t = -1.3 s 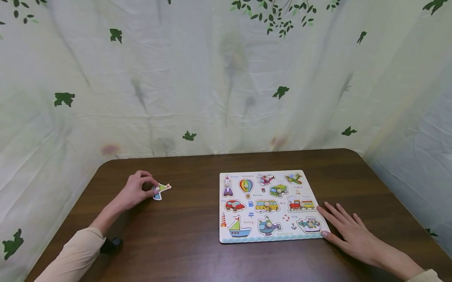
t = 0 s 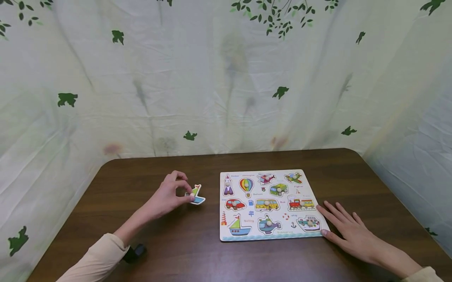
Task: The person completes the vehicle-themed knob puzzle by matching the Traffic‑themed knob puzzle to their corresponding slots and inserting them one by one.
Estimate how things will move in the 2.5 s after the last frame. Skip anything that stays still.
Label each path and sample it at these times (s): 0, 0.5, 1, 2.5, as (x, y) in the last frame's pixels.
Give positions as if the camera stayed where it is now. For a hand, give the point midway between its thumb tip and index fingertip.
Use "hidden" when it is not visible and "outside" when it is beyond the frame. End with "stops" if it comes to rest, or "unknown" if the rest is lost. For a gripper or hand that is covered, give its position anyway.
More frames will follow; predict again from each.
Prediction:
sailboat puzzle piece: (196, 196) (210, 200) (222, 208) (239, 227)
left hand: (187, 198) (200, 202) (212, 209) (231, 229)

